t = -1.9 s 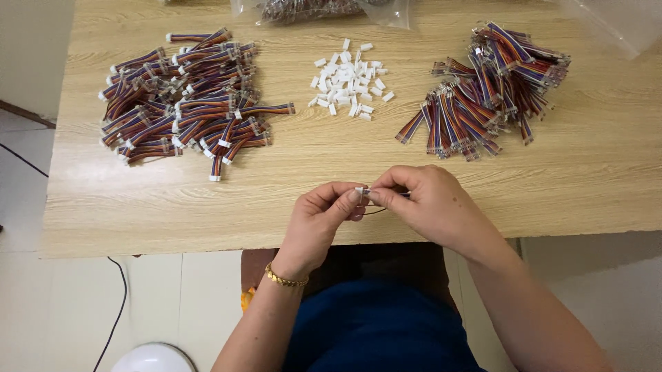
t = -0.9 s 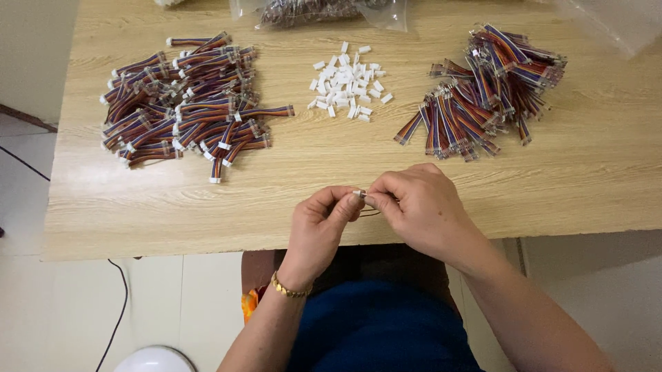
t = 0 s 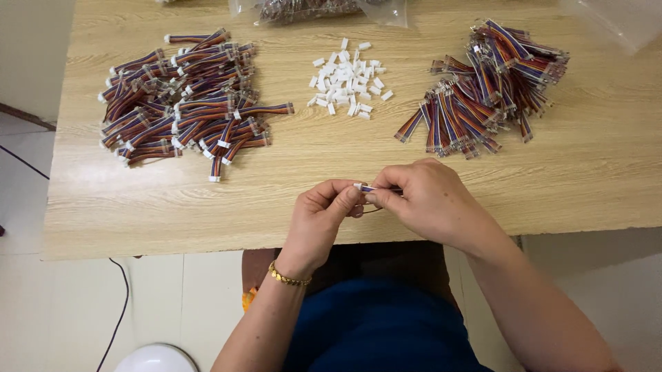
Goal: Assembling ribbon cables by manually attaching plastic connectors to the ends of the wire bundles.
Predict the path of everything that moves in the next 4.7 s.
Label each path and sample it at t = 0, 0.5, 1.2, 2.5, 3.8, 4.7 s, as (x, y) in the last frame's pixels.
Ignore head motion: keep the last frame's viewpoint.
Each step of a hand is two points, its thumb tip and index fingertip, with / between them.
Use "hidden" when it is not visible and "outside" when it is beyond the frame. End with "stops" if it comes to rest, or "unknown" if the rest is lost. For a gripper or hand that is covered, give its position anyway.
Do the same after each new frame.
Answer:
multicolored ribbon cable: (383, 191) (378, 194) (374, 160) (373, 159) (375, 169) (385, 170)
white plastic connector: (358, 187) (359, 188) (344, 147) (347, 141) (350, 155) (367, 158)
left hand: (356, 188)/(362, 186) (357, 190)/(363, 187) (312, 155)/(329, 150) (370, 177)/(373, 171) (355, 172)/(362, 172) (363, 178)/(368, 174)
right hand: (377, 194)/(379, 200) (373, 190)/(377, 200) (388, 165)/(384, 171) (382, 176)/(381, 173) (387, 180)/(391, 155) (380, 181)/(384, 184)

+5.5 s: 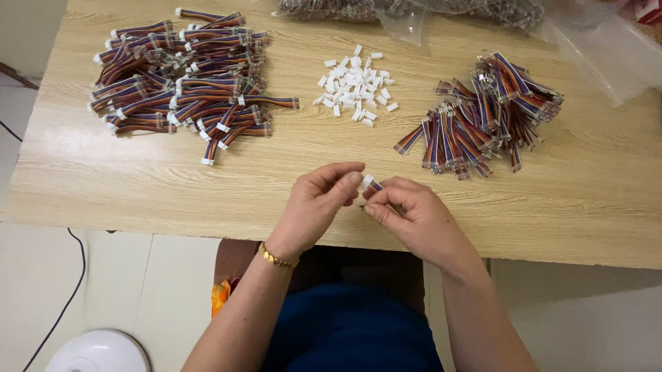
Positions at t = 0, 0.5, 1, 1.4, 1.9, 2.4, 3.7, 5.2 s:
white plastic connector: (367, 181) (356, 183) (360, 198) (360, 199) (361, 198) (361, 196) (356, 188) hidden
left hand: (357, 176)/(361, 169) (349, 182)/(357, 177) (354, 198)/(362, 188) (355, 198)/(364, 190) (357, 199)/(365, 191) (359, 198)/(364, 191) (355, 187)/(357, 181) (277, 158)/(274, 143)
right hand: (366, 208)/(369, 211) (374, 207)/(375, 205) (377, 209)/(383, 219) (378, 209)/(384, 219) (379, 209)/(385, 218) (374, 202)/(381, 213) (368, 196)/(371, 199) (450, 150)/(453, 150)

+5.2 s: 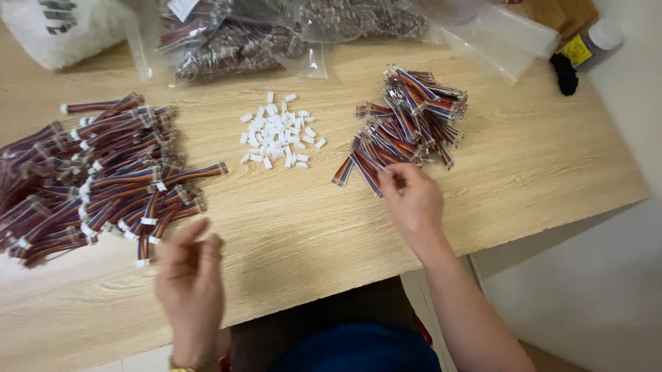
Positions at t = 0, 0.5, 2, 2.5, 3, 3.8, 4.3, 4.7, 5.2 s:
multicolored ribbon cable: (379, 168) (343, 233) (348, 246) (337, 264) (334, 263) (333, 248) (333, 229) (336, 221) (342, 226)
left hand: (214, 240)/(205, 226) (339, 248)/(329, 221) (326, 256)/(330, 261) (331, 267)/(331, 268) (326, 261)/(325, 263) (321, 240)/(322, 241) (273, 177)/(261, 170) (271, 172)/(267, 162) (264, 177)/(264, 171)
right hand: (384, 173)/(386, 171) (365, 220)/(363, 207) (363, 233)/(360, 203) (339, 261)/(347, 255) (335, 263)/(343, 263) (330, 249)/(328, 253) (328, 230)/(329, 237) (334, 221)/(334, 229) (339, 225)/(339, 233)

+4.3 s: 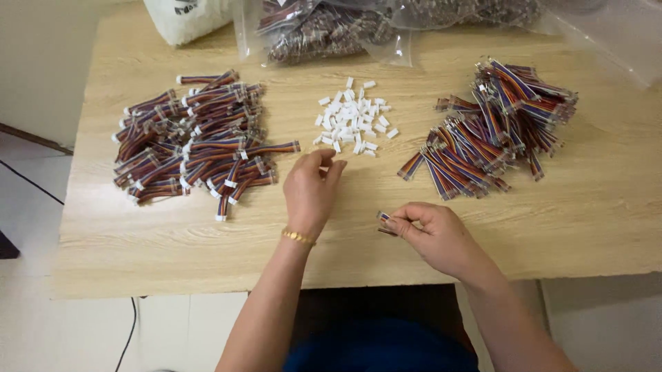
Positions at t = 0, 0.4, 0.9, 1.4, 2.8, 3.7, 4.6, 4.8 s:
multicolored ribbon cable: (393, 222) (398, 215) (403, 221) (387, 243) (382, 254) stops
white plastic connector: (337, 147) (338, 145) (330, 152) (363, 242) stops
left hand: (342, 162)/(331, 154) (339, 157)/(337, 147) (334, 160)/(334, 155) (357, 237)/(369, 220) (356, 240)/(370, 225) stops
right hand: (388, 223)/(388, 229) (395, 214)/(393, 222) (401, 219)/(399, 228) (385, 243)/(385, 250) (382, 255)/(384, 264) stops

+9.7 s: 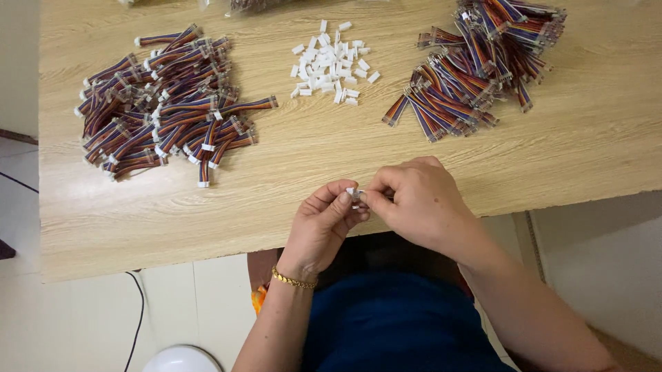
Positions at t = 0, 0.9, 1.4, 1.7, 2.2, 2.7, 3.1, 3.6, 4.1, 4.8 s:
white plastic connector: (352, 193) (351, 191) (353, 191) (353, 190) (354, 187) (353, 187) (353, 180) (344, 179) (356, 187) (354, 185)
left hand: (347, 195)/(356, 186) (351, 193)/(356, 184) (354, 196)/(356, 183) (352, 194)/(355, 181) (353, 191)/(355, 177) (351, 191)/(354, 179) (350, 184)/(353, 171) (342, 180)/(346, 169) (356, 189)/(359, 176) (354, 186)/(356, 175)

